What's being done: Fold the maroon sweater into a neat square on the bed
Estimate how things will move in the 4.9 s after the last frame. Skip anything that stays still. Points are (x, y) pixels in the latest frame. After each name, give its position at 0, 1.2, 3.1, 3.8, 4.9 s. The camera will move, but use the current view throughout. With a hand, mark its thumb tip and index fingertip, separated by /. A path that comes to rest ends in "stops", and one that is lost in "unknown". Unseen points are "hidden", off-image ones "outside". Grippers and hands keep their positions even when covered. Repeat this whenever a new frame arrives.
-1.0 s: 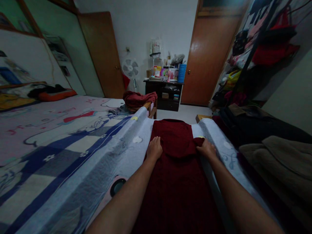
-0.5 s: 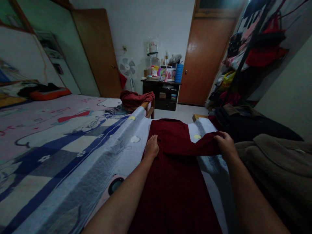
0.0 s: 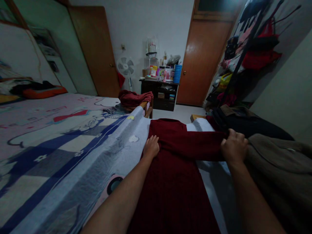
maroon sweater: (173, 169) (165, 160) (166, 159) stops
left hand: (157, 144)/(158, 138) (157, 140)/(155, 135) (161, 133)/(161, 132) (158, 139)/(161, 133) (158, 146)/(160, 143)
right hand: (226, 138)/(230, 130) (167, 143)/(169, 138) (168, 143)/(170, 138) (171, 145)/(172, 145) (177, 142)/(174, 141)

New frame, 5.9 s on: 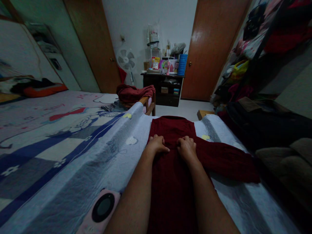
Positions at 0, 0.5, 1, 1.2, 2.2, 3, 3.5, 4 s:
maroon sweater: (173, 168) (172, 168) (172, 168) (172, 168) (172, 168) (177, 166) (181, 167) (181, 168)
left hand: (168, 151)/(163, 145) (161, 146)/(163, 145) (162, 147)/(163, 145) (163, 146)/(163, 145) (168, 144)/(165, 143) (167, 138)/(168, 133) (170, 139)/(168, 133) (169, 139)/(168, 133)
right hand: (180, 146)/(177, 144) (181, 142)/(180, 141) (184, 141)/(181, 138) (183, 139)/(181, 136) (180, 141)/(181, 134) (193, 139)/(191, 136) (210, 140)/(213, 136) (228, 144)/(227, 143)

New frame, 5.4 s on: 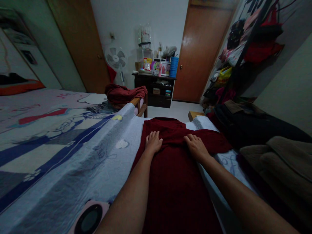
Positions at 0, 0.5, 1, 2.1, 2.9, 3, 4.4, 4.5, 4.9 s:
maroon sweater: (172, 169) (171, 169) (171, 169) (163, 166) (163, 165) stops
left hand: (161, 139)/(159, 132) (165, 142)/(162, 143) (162, 146)/(163, 147) (158, 139)/(158, 130) (157, 139)/(157, 130) (157, 139)/(158, 131) (160, 132)/(159, 127) (158, 131)/(159, 127) (152, 129)/(154, 125)
right hand: (189, 143)/(184, 140) (189, 142)/(186, 141) (188, 141)/(185, 140) (165, 139)/(166, 133) (163, 140)/(165, 133) (164, 139)/(168, 133) (164, 139)/(164, 133) (164, 139)/(166, 132) (162, 138)/(158, 130)

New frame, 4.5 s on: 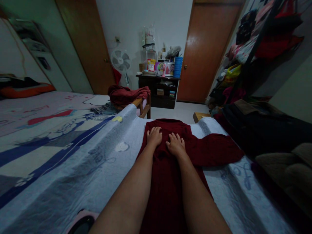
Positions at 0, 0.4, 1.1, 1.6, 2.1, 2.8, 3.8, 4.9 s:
left hand: (160, 133)/(162, 129) (154, 131)/(157, 127) (159, 135)/(160, 128) (160, 135)/(161, 129) (162, 133)/(165, 132) (158, 130)/(161, 126) (160, 133)/(156, 126) (165, 132)/(159, 128)
right hand: (167, 142)/(169, 135) (165, 141)/(161, 132) (163, 141)/(168, 134) (164, 142)/(172, 134) (166, 142)/(175, 134) (166, 142)/(174, 134) (166, 142)/(174, 134) (165, 142)/(167, 134)

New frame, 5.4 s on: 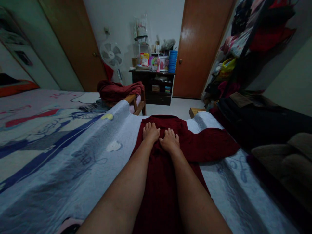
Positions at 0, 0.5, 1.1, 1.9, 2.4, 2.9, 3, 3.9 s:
left hand: (159, 129)/(154, 124) (151, 127)/(153, 124) (158, 129)/(155, 127) (158, 129)/(155, 127) (157, 129)/(158, 128) (162, 131)/(158, 128) (161, 131)/(158, 128) (156, 129)/(159, 129)
right hand: (161, 139)/(166, 130) (161, 139)/(167, 130) (161, 139)/(166, 130) (161, 139)/(159, 130) (160, 139)/(163, 130) (161, 139)/(166, 130) (161, 139)/(167, 131) (159, 139)/(162, 131)

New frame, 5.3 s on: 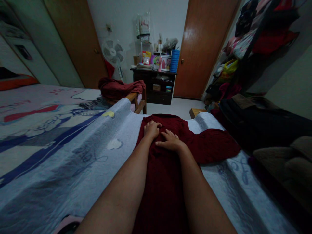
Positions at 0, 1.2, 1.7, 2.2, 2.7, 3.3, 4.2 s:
left hand: (158, 129)/(161, 127) (157, 128)/(161, 127) (157, 128)/(161, 127) (158, 129)/(161, 127) (157, 128)/(160, 126) (157, 128)/(151, 122) (157, 129)/(154, 121)
right hand: (156, 144)/(161, 133) (159, 139)/(162, 132) (162, 138)/(164, 130) (160, 139)/(167, 130) (161, 138)/(170, 130) (162, 138)/(165, 130) (164, 137)/(173, 129)

